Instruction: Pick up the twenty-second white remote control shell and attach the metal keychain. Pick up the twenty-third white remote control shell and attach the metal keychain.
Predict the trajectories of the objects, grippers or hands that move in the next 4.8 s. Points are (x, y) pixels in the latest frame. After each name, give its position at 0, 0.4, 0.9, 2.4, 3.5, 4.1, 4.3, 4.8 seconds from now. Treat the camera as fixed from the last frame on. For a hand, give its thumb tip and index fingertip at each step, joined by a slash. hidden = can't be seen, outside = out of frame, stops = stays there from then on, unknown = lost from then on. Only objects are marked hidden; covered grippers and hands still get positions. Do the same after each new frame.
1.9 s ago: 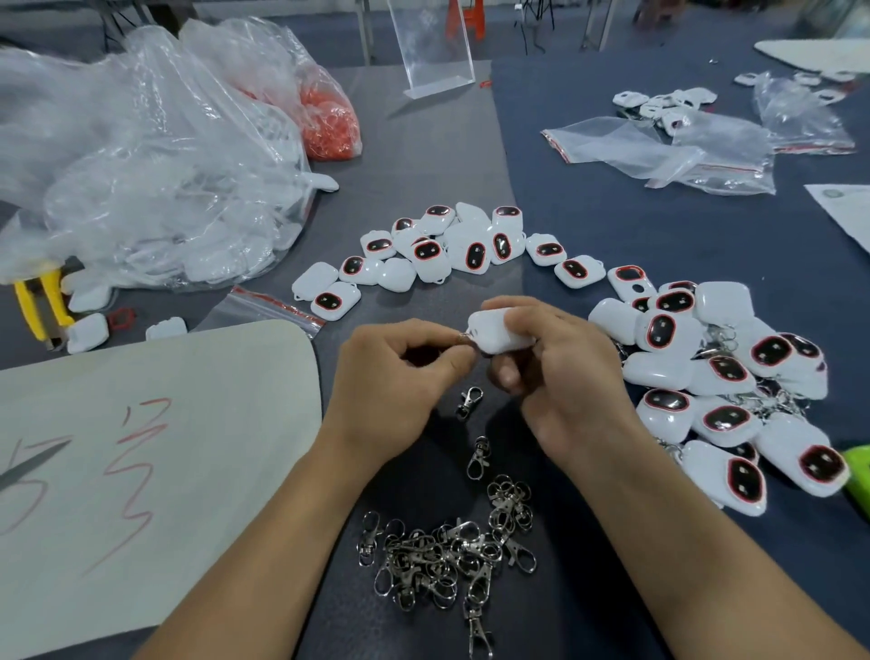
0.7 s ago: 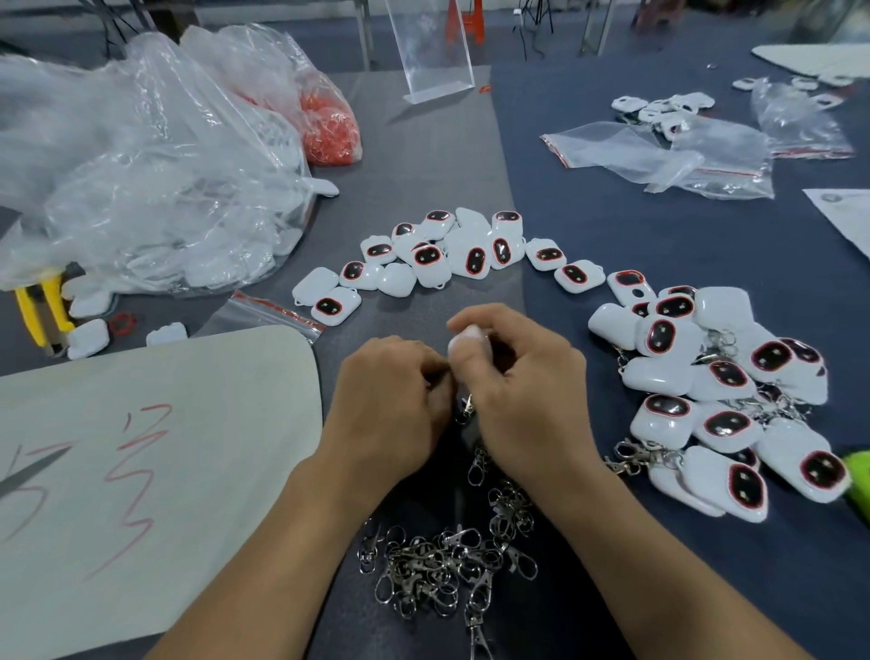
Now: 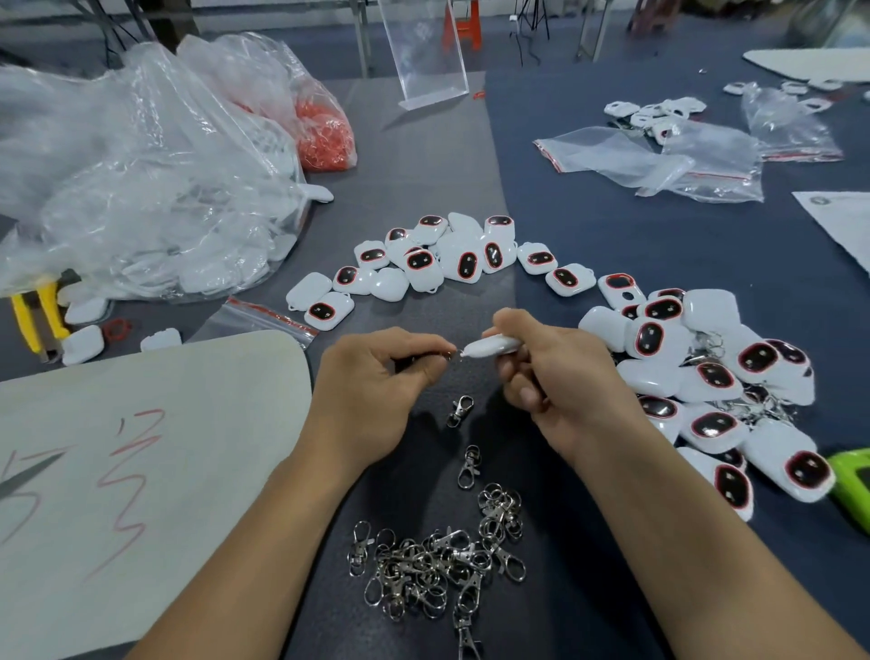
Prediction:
white remote control shell: (491, 347) (589, 320) hidden (599, 384) stops
white remote control shell: (571, 279) (571, 279) (565, 273) (495, 343) (490, 349) (496, 345) (490, 365) (498, 359)
metal keychain clasp: (461, 411) (461, 411) (464, 411) (440, 371) (437, 350) (442, 344) (447, 380) hidden
metal keychain clasp: (469, 467) (469, 467) (469, 467) (469, 467) (469, 467) (469, 467) (469, 467) (447, 380)
metal keychain clasp: (457, 355) (555, 373) hidden (577, 355) stops
left hand: (442, 360)/(458, 349) (440, 364)/(442, 336) (462, 413)/(475, 401) (441, 379)/(433, 377) (431, 357)/(443, 343) (440, 390)/(440, 384) (470, 489)/(476, 430) (449, 404)/(448, 397)
right hand: (493, 319)/(484, 347) (581, 320)/(564, 313) (507, 315)/(560, 263) (487, 379)/(463, 344) (436, 348)/(436, 355) (454, 343)/(447, 349) (456, 365)/(457, 384) (463, 366)/(441, 358)

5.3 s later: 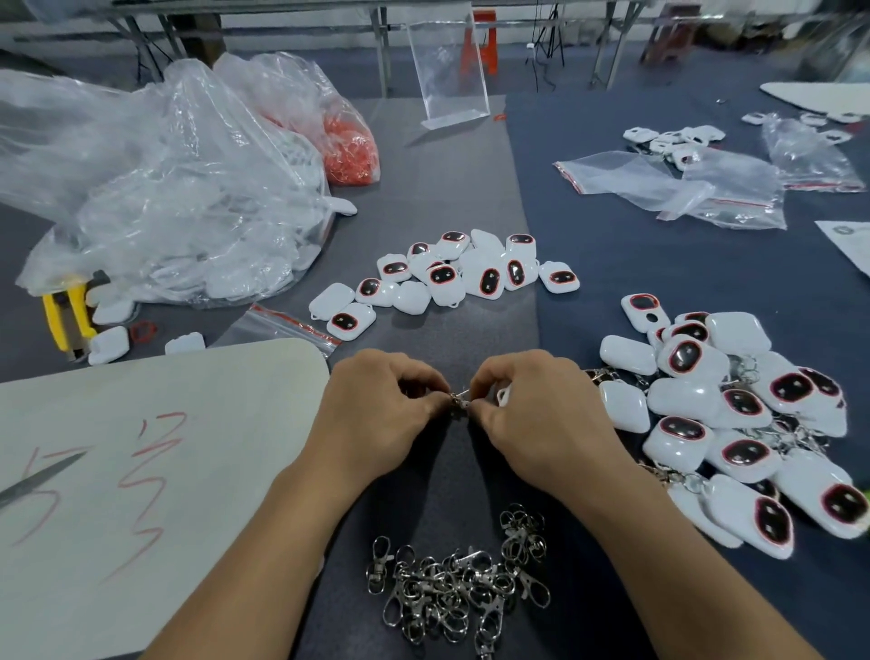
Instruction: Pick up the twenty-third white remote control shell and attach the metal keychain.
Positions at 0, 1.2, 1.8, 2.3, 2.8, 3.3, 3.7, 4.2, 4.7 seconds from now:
white remote control shell: (503, 395) hidden hidden hidden (530, 368) (527, 372) (524, 375) (520, 384) (514, 373)
metal keychain clasp: (458, 404) (464, 386) (465, 390) (472, 388) (472, 387) (469, 393) (461, 387) (461, 392) (438, 386)
left hand: (450, 397)/(452, 393) (454, 370)/(462, 357) (459, 392)/(468, 381) (482, 386)/(468, 372) (465, 385)/(470, 374) (465, 397)/(470, 383) (450, 396)/(460, 396) (451, 400)/(457, 397) (433, 399)/(428, 402)
right hand: (465, 395)/(467, 393) (468, 368)/(464, 371) (464, 379)/(452, 376) (469, 370)/(453, 374) (473, 369)/(465, 363) (465, 385)/(461, 384) (456, 385)/(457, 382) (461, 389)/(455, 383) (492, 357)/(495, 341)

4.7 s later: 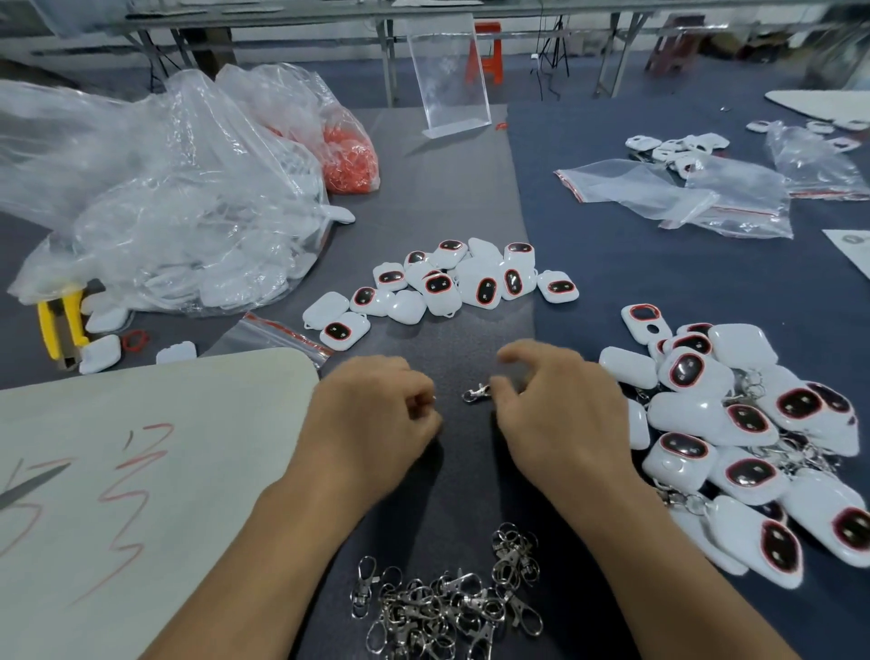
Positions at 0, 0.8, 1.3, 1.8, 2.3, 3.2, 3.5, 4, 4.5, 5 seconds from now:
white remote control shell: (508, 386) (499, 369) (496, 362) (476, 391) (476, 396) (484, 388) (493, 380) (493, 389) (497, 371) (492, 367)
metal keychain clasp: (431, 399) (443, 408) (450, 417) hidden hidden hidden (462, 390) (457, 421) (472, 398) (465, 389)
left hand: (425, 411)/(419, 415) (446, 422)/(441, 413) (449, 428)/(446, 418) (450, 429)/(452, 419) (449, 423)/(456, 413) (449, 403)/(456, 398) (458, 385)/(465, 364) (458, 408)/(456, 412) (471, 383)/(483, 385) (456, 384)/(457, 397)
right hand: (486, 368)/(490, 353) (474, 373)/(473, 349) (496, 388)/(485, 347) (480, 378)/(465, 379) (476, 382)/(461, 382) (490, 386)/(472, 386) (499, 381)/(473, 378) (495, 383)/(479, 383) (498, 371)/(472, 365) (497, 354)/(481, 353)

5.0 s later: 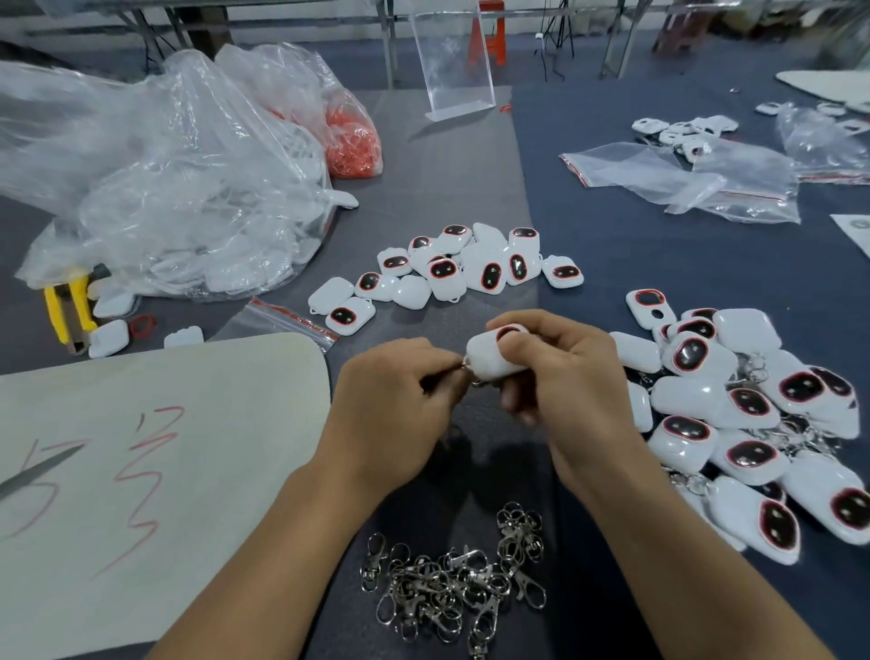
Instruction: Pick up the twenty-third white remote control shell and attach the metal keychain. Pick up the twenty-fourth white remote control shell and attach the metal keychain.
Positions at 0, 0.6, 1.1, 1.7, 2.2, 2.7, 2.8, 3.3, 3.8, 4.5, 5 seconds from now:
white remote control shell: (498, 351) (508, 356) (491, 354) (475, 354) (506, 341) (617, 341) (618, 343) (628, 356) stops
white remote control shell: (349, 316) (349, 316) (349, 316) (349, 316) (349, 316) (349, 312) (349, 312) (464, 377) (489, 361) (507, 361) (498, 382)
metal keychain clasp: (470, 373) (484, 372) hidden hidden hidden (588, 393) (588, 392) (592, 383) stops
bunch of metal keychain clasps: (454, 584) (454, 584) (454, 584) (454, 584) (454, 584) (454, 584) (454, 584) (454, 584) (457, 609) (471, 427) (440, 460)
left hand: (461, 368)/(462, 381) (486, 378)/(485, 356) (471, 373)/(461, 384) (461, 394)/(438, 404) (466, 355)/(471, 349) (393, 353)/(365, 301) (393, 350)/(364, 302) (434, 369)/(450, 360) (568, 556)/(556, 473) (496, 425)/(496, 396) (442, 391)/(464, 379)
right hand: (502, 339)/(487, 338) (509, 352)/(480, 352) (492, 349)/(478, 341) (463, 363)/(459, 347) (510, 333)/(500, 323) (622, 348)/(621, 289) (584, 359)/(574, 291) (478, 389)/(448, 373) (497, 340)/(479, 327) (522, 335)/(493, 336) (501, 353)/(480, 371)

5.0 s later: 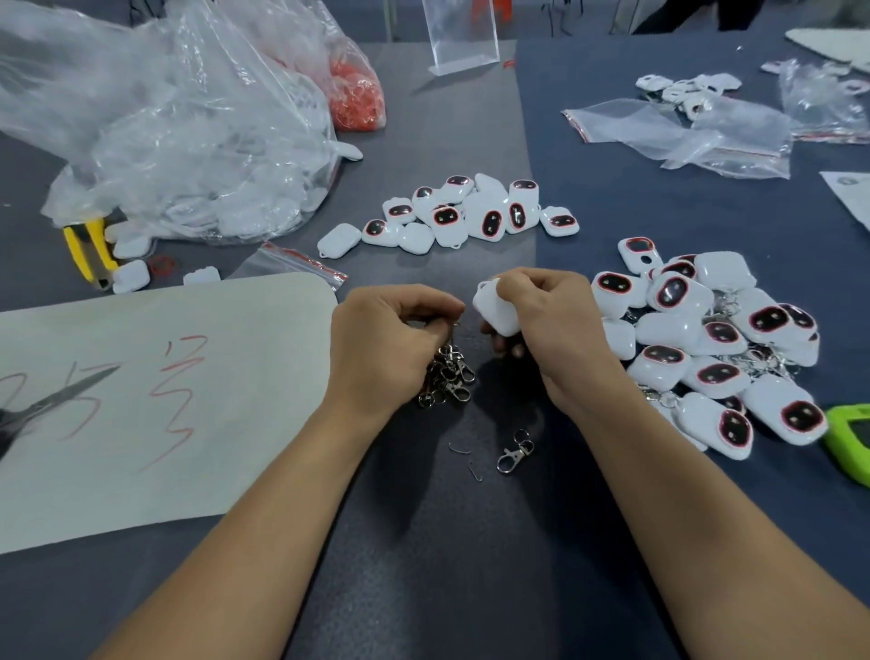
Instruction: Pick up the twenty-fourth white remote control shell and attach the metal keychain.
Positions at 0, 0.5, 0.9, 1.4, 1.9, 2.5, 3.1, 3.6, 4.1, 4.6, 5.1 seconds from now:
white remote control shell: (496, 306) (493, 302) (503, 306) (497, 302) (500, 296) (498, 300) (503, 299) (502, 304) (493, 322) (488, 298) (476, 317)
left hand: (445, 321)/(466, 307) (450, 297)/(450, 273) (455, 307)/(463, 285) (448, 306)/(453, 286) (450, 308)/(459, 301) (450, 318)/(463, 308) (445, 323)/(458, 313) (440, 330)/(452, 322) (408, 312)/(402, 324) (456, 335)/(453, 333) (451, 340)/(455, 332)
right hand: (499, 287)/(480, 304) (445, 319)/(453, 314) (460, 325)/(461, 316) (454, 312)/(454, 309) (459, 302)/(456, 305) (461, 302)/(455, 300) (456, 314)/(453, 311) (454, 318)/(448, 313) (471, 296)/(476, 290) (480, 309)/(474, 269) (471, 316)/(470, 303)

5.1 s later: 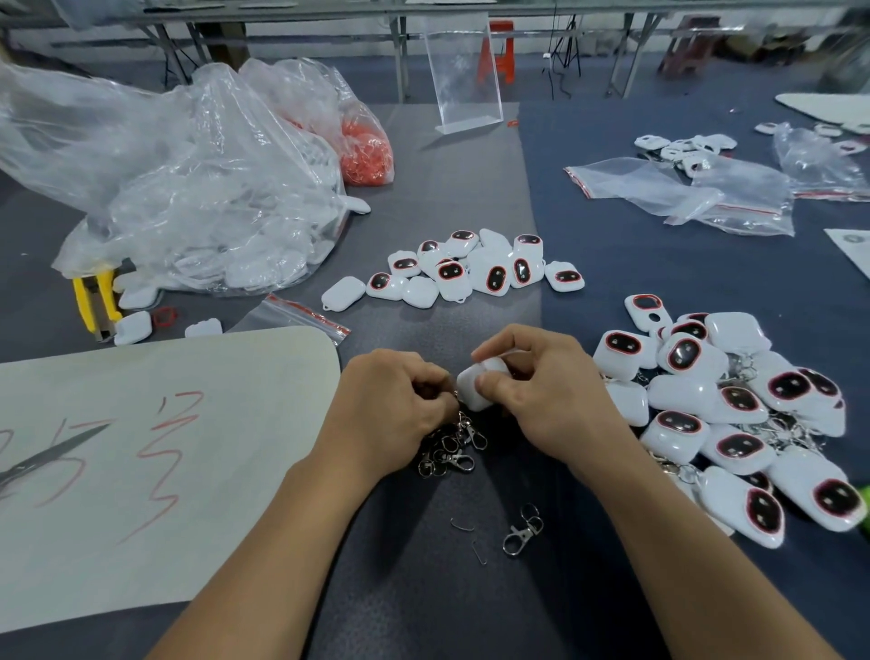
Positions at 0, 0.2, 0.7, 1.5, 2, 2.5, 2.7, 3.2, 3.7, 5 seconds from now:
white remote control shell: (481, 382) (482, 375) (478, 378) (480, 384) (477, 384) (478, 388) (481, 386) (493, 374) (496, 378) (500, 352)
left hand: (455, 401)/(459, 393) (455, 401)/(461, 393) (454, 402)/(461, 394) (455, 401)/(463, 391) (458, 399)/(465, 389) (462, 401)/(466, 388) (457, 400)/(457, 397) (463, 388)/(467, 363) (488, 399)/(466, 381) (456, 362)/(463, 342)
right hand: (476, 376)/(475, 363) (483, 367)/(477, 354) (475, 370)/(470, 361) (479, 374)/(474, 369) (467, 371)/(466, 371) (471, 375)/(468, 372) (477, 376)/(471, 369) (493, 371)/(485, 362) (488, 376)/(478, 366) (492, 350)/(488, 337)

